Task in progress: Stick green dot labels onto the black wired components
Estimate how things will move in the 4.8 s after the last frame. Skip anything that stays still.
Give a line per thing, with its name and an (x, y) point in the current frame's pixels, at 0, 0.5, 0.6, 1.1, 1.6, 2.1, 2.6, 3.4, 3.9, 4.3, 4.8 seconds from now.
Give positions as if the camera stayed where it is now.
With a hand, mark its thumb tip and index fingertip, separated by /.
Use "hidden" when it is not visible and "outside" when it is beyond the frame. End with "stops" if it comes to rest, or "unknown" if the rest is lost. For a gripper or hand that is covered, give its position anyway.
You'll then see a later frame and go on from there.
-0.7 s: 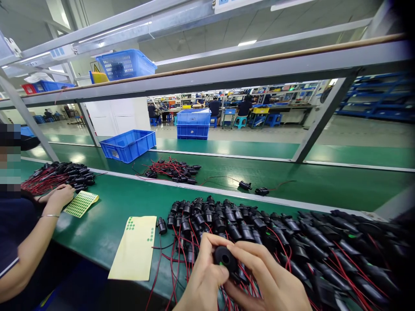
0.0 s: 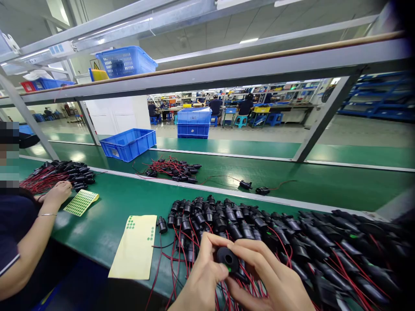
yellow sticker sheet: (135, 247) (135, 247) (135, 247) (135, 247) (135, 247) (134, 254) (160, 269) (161, 252) (138, 246) stops
black wired component: (226, 259) (225, 261) (225, 260) (256, 217) (194, 207) (188, 210) hidden hidden hidden hidden hidden
black wired component: (245, 185) (245, 185) (245, 185) (245, 185) (245, 185) (245, 185) (245, 185) (245, 185) (244, 178) (228, 174) (205, 254)
green dot sticker: (228, 269) (228, 270) (228, 270) (266, 211) hidden hidden hidden hidden hidden hidden hidden
left hand: (226, 270)/(232, 252) (224, 264)/(231, 250) (222, 266)/(229, 245) (214, 303)/(217, 290) (144, 256)/(148, 243) (148, 221)/(142, 221) (170, 231)/(165, 231) (170, 218)/(168, 222) (149, 205)/(145, 208) (190, 186)/(191, 185) (216, 281)/(212, 249)
right hand: (235, 265)/(226, 249) (232, 266)/(220, 251) (233, 262)/(220, 248) (253, 214)/(248, 206) (191, 207)/(192, 203) (195, 209)/(195, 211) (183, 241)/(178, 244) (195, 218)/(198, 222) (237, 177)/(238, 172) (230, 179)/(222, 160) (236, 233)/(227, 215)

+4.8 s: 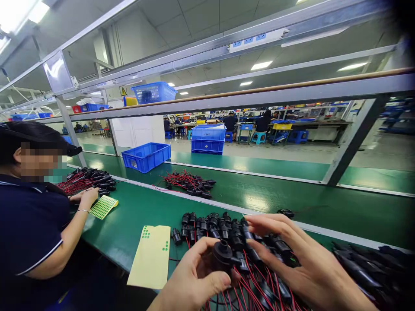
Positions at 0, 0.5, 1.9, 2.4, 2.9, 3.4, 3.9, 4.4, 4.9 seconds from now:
black wired component: (224, 257) (206, 267) (215, 266) (216, 266) (224, 276) (230, 265) (228, 266) stops
left hand: (234, 277)/(230, 255) (226, 266)/(206, 258) (230, 265)/(220, 261) (228, 264)/(222, 262) (243, 285)/(234, 273) (235, 289)/(239, 258) (229, 270)/(234, 261) (230, 274)/(233, 263) (229, 278)/(231, 263)
right hand: (253, 239)/(244, 222) (233, 262)/(235, 274) unknown

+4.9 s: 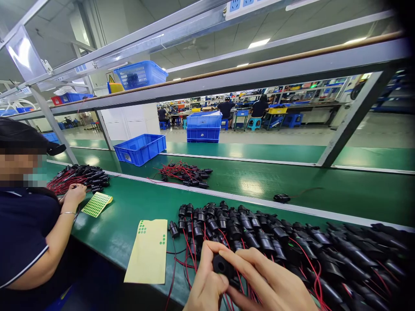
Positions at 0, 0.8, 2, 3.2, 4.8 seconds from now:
yellow sticker sheet: (148, 251) (148, 251) (148, 251) (155, 252) (157, 235)
black wired component: (224, 267) (226, 272) (190, 202) hidden hidden
black wired component: (281, 198) (281, 198) (281, 198) (281, 198) (262, 172)
left hand: (226, 278)/(229, 259) (227, 288)/(231, 265) (180, 230)/(185, 228) (161, 223)/(162, 217) (158, 209)/(160, 205)
right hand: (228, 273)/(214, 254) (231, 279)/(218, 252) (188, 193)/(189, 190) (196, 233)/(191, 233) (250, 167)/(252, 162)

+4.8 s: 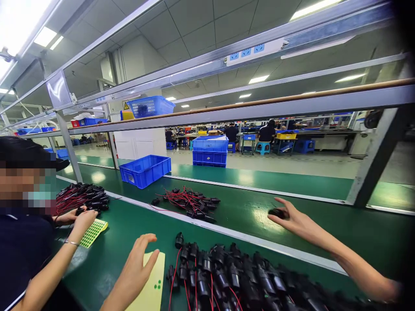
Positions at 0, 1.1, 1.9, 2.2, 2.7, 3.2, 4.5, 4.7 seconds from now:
black wired component: (279, 213) outside outside outside outside outside stops
green dot sticker: hidden hidden (223, 291) (223, 306) (225, 310) hidden hidden hidden
left hand: (155, 249)/(157, 243) outside/(219, 305) (218, 302)/(202, 300) (220, 304)/(205, 302) (222, 308)/(209, 306) (228, 305)/(215, 300) (223, 305)/(212, 298) (221, 307)/(210, 299)
right hand: (263, 205)/(265, 199) outside/(219, 261) (226, 296)/(223, 303) (225, 301)/outside (226, 300)/outside unknown

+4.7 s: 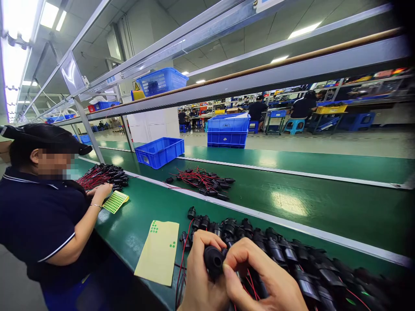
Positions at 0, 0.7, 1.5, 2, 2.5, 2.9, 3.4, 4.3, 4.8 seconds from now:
black wired component: (215, 260) (213, 262) (212, 259) (214, 259) (214, 260) (214, 261) (214, 261) (215, 245) (212, 243)
green dot sticker: hidden (217, 267) hidden hidden hidden (215, 269) (215, 261) (215, 249) (215, 242)
left hand: (227, 261)/(218, 255) (232, 284)/(223, 261) (210, 265)/(216, 250) (213, 267)/(220, 249) (213, 272)/(218, 249) (214, 271)/(218, 251) (211, 269)/(216, 253) (182, 258)/(189, 239) unknown
right hand: (228, 259)/(231, 276) (226, 270)/(202, 244) (219, 262)/(206, 240) (222, 262)/(209, 241) (223, 263)/(210, 242) (226, 264)/(208, 243) (221, 262)/(207, 242) (219, 248)/(211, 239) (214, 240)/(210, 236)

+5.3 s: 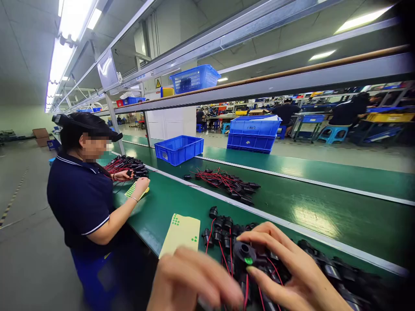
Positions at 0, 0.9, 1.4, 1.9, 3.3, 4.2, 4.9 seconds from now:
yellow sticker sheet: (181, 238) (181, 238) (181, 238) (181, 238) (202, 242) (197, 249) (189, 235)
black wired component: (246, 257) (258, 281) (238, 268) (217, 214) (215, 210) stops
green dot sticker: (248, 261) (245, 269) (243, 273) hidden hidden hidden hidden
left hand: (205, 295)/(205, 256) (249, 281)/(254, 262) (247, 289)/(240, 258) (142, 168)/(150, 171) (200, 231)/(200, 226) (189, 231)/(189, 232) (190, 214)/(191, 207)
right hand: (252, 257)/(240, 243) (269, 283)/(251, 272) (246, 281)/(230, 262) (213, 211)/(215, 209) (230, 241)/(225, 244) (227, 229)/(225, 233) (242, 187)/(241, 179)

